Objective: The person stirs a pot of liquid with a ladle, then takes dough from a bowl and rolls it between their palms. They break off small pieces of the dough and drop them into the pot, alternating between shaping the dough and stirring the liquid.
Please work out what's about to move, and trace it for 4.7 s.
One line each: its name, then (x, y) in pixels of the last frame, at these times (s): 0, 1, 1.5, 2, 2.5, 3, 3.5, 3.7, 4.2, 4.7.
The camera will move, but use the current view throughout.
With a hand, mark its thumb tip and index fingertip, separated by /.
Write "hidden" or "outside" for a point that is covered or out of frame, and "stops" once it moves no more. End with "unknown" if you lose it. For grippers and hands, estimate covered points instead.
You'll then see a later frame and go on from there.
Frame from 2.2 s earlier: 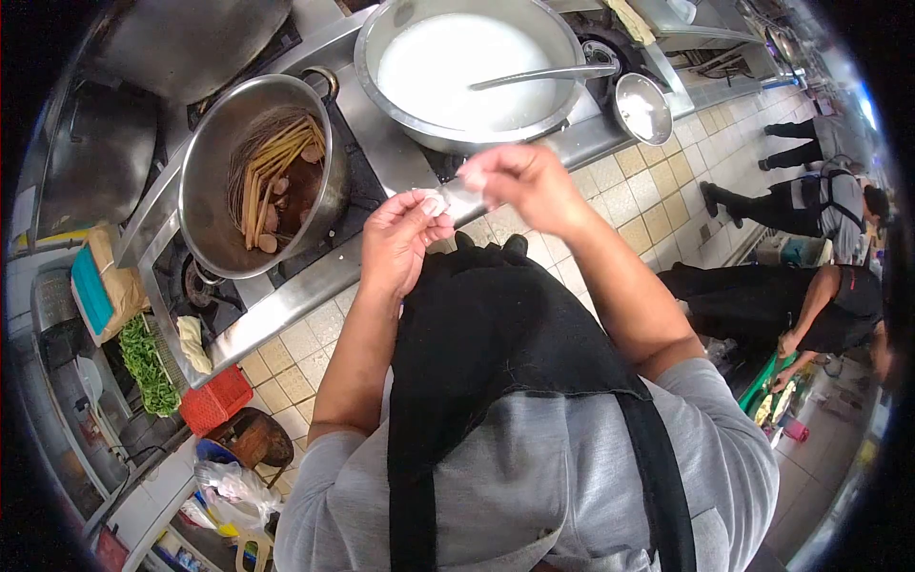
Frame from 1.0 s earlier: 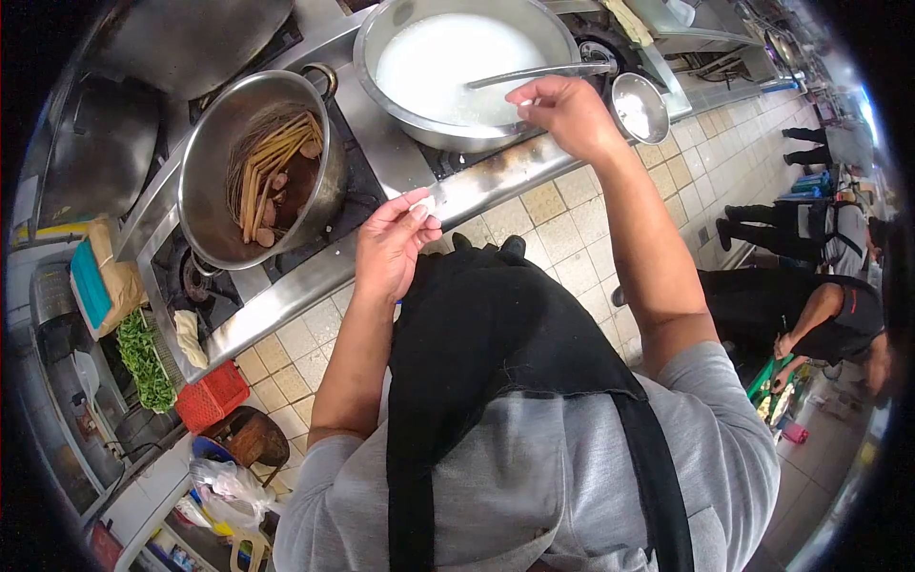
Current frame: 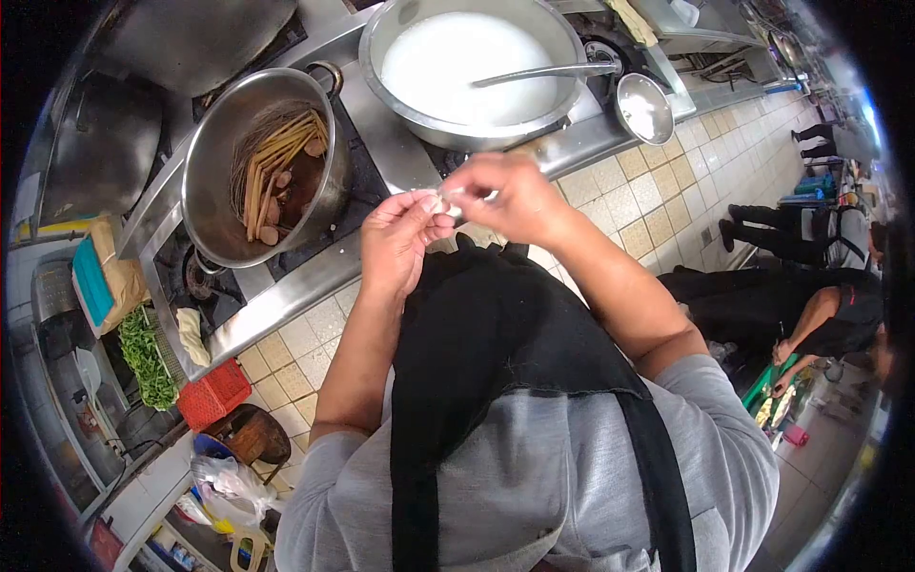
long metal ladle: (535, 73) (535, 73) (535, 73) (535, 73) (535, 73) (526, 70) (553, 88) (563, 94) (533, 97) (566, 65)
small white dough lump: (436, 204) (417, 211) (412, 158) (416, 184) (419, 205) hidden hidden hidden hidden hidden
left hand: (427, 200)/(434, 196) (413, 204)/(424, 197) (427, 162)/(430, 153) (409, 123)/(430, 116) (416, 203)/(429, 190) (413, 203)/(422, 206) (434, 89)/(440, 76) (437, 101)/(449, 88) (448, 125)/(461, 121) (424, 105)/(435, 101)
right hand: (456, 207)/(450, 198) (547, 127)/(544, 127) (542, 97)/(539, 95) (540, 95)/(531, 88) (522, 88)/(521, 82) (545, 63)/(549, 53) (621, 96)/(617, 91) (630, 102)/(626, 99) (566, 105)/(581, 97) (672, 101)/(662, 75)

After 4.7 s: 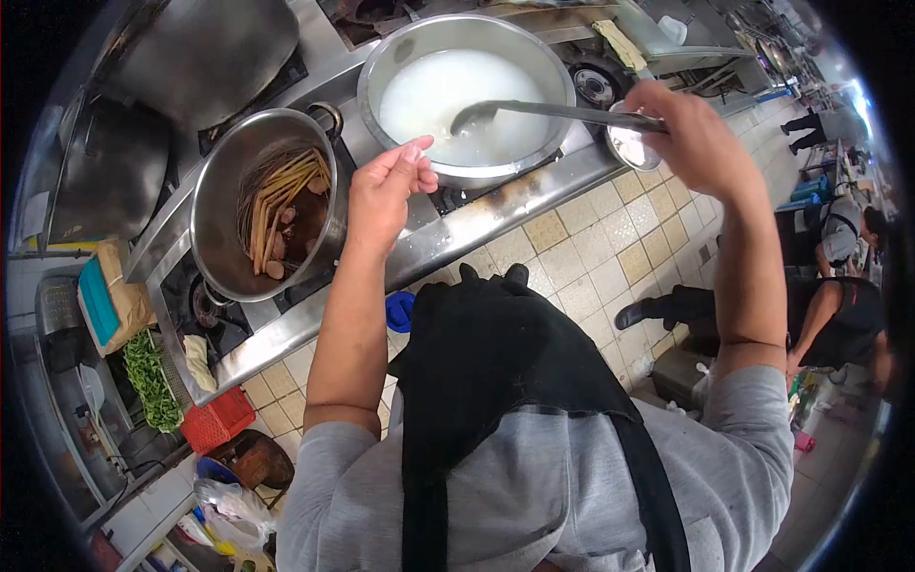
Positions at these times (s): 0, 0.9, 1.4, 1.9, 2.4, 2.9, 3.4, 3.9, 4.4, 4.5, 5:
long metal ladle: (550, 110) (517, 106) (562, 111) (497, 126) (528, 121) (513, 143) (511, 65) stops
small white dough lump: hidden (413, 186) (397, 194) (421, 117) hidden hidden hidden hidden hidden hidden hidden
left hand: (420, 151)/(430, 145) (417, 187)/(421, 166) (399, 190)/(403, 180) (423, 132)/(419, 103) (406, 278)/(406, 265) (381, 337)/(381, 330) (395, 339)/(397, 336) (484, 299)/(479, 296) (485, 325)/(479, 324) (486, 318)/(481, 318) (509, 282)/(497, 279)
right hand: (654, 135)/(643, 109) (582, 144)/(566, 126) (635, 125)/(622, 119) (562, 150)/(550, 140) (561, 140)/(557, 136) (595, 173)/(584, 173) (623, 161)/(613, 157) (613, 136)/(620, 127) (665, 104)/(650, 108) (658, 105)/(648, 109) (649, 101)/(647, 118)

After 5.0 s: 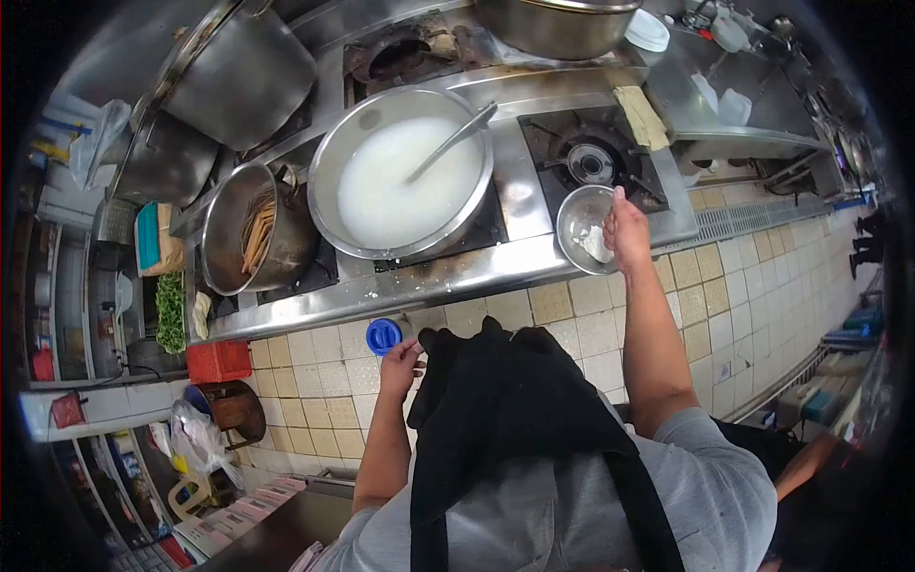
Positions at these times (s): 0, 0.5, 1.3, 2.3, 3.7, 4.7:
white dough lump: (622, 224) (618, 224) (307, 322) (386, 403) (290, 289) (287, 290)
left hand: (417, 347)/(416, 341) (455, 318)/(458, 305) (272, 318)/(303, 277) (389, 389)/(409, 385) (286, 284)/(295, 275) (284, 289)/(290, 277)
right hand: (615, 191)/(610, 212) (605, 210)/(601, 221) (297, 307)/(306, 277) (398, 403)/(382, 383) (386, 235)/(389, 217) (359, 236)/(360, 229)

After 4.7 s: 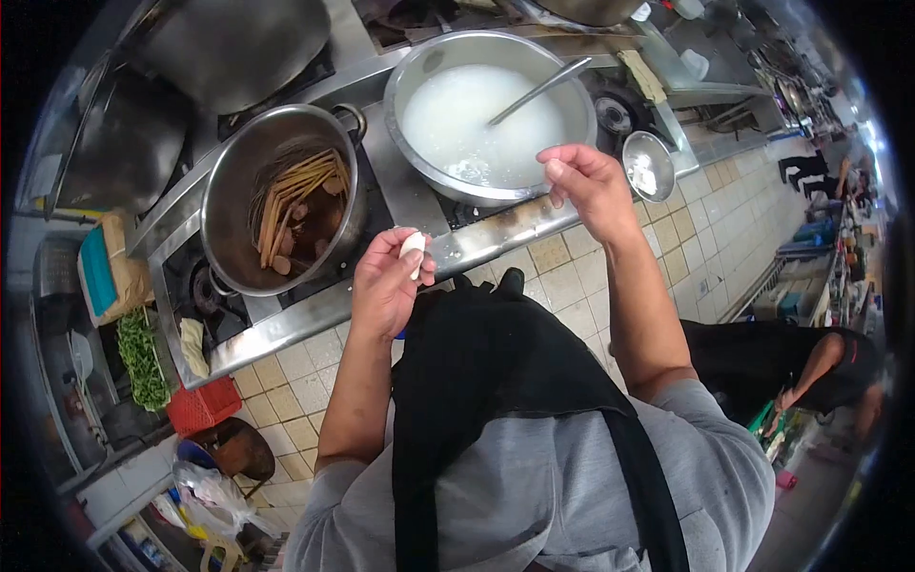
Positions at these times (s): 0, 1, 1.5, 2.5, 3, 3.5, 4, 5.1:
white dough lump: (413, 252) (436, 253) (445, 258) (427, 254) (434, 250) (533, 250) (621, 316) (589, 316)
left hand: (411, 250)/(414, 234) (430, 253)/(430, 238) (445, 252)/(444, 247) (426, 262)/(426, 241) (432, 246)/(435, 225) (530, 245)/(538, 236) (623, 312)/(626, 305) (591, 319)/(593, 300)
right hand: (551, 164)/(542, 158) (520, 181)/(515, 155) (470, 257)/(453, 247) (532, 163)/(545, 162) (560, 157)/(551, 160) (641, 277)/(623, 291) (675, 350)/(667, 351) (663, 314)/(653, 304)

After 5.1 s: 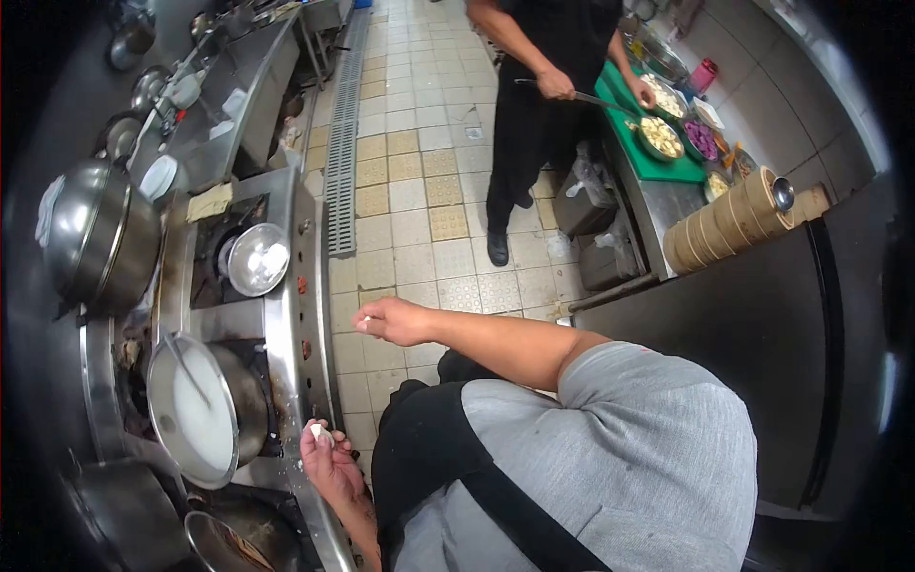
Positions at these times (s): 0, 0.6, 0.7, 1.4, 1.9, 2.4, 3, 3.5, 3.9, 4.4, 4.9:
white dough lump: (320, 432) (288, 507) (286, 517) (276, 512) (274, 515) (272, 516) (273, 515) stops
left hand: (319, 436)/(311, 420) (290, 511)/(282, 501) (284, 520)/(276, 513) (276, 505)/(275, 501) (269, 515)/(267, 512) (271, 520)/(265, 512) (272, 519)/(266, 510) stops
right hand: (360, 323)/(354, 324) (226, 430)/(224, 423) (214, 438)/(212, 423) (274, 508)/(266, 514) (235, 463)/(231, 465) (220, 451)/(219, 449) (212, 448)/(218, 446) (212, 433)/(208, 416) (278, 507)/(268, 517) (240, 478)/(243, 480) (229, 452)/(230, 453)

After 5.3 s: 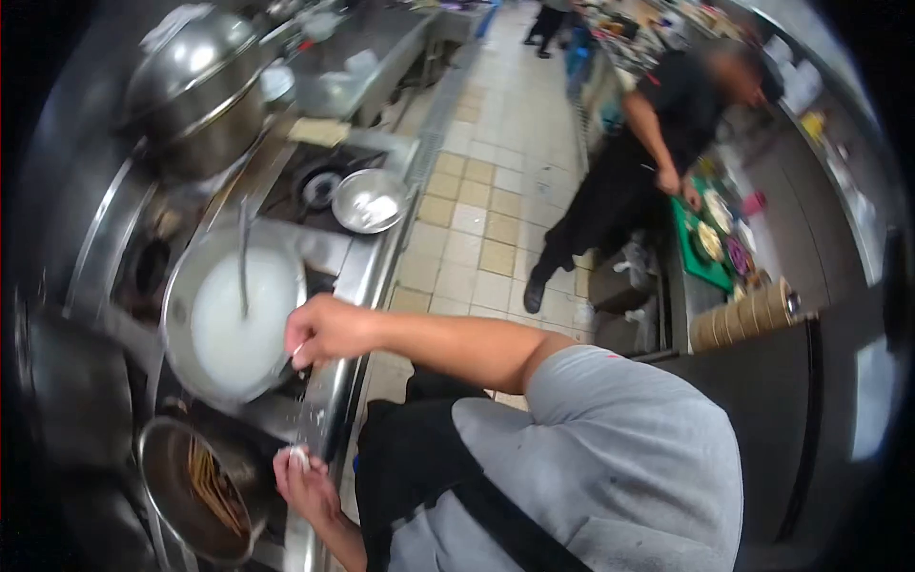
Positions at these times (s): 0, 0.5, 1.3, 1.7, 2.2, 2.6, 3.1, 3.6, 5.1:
white dough lump: (299, 458) (297, 431) (292, 436) (301, 429) (295, 437) (297, 443) (292, 443) (298, 440) (301, 445)
left hand: (291, 458)/(289, 449) (288, 430)/(284, 417) (287, 445)/(281, 429) (296, 433)/(291, 426) (287, 438)/(285, 431) (291, 446)/(288, 438) (286, 448)/(282, 437) (293, 446)/(286, 432) (294, 448)/(291, 441)
right hand: (300, 364)/(295, 354) (288, 333)/(296, 326) (263, 312)/(277, 307) (310, 425)/(281, 420) (292, 412)/(283, 411) (294, 364)/(291, 369) (298, 355)/(298, 351) (281, 331)/(278, 317) (301, 391)/(292, 396)

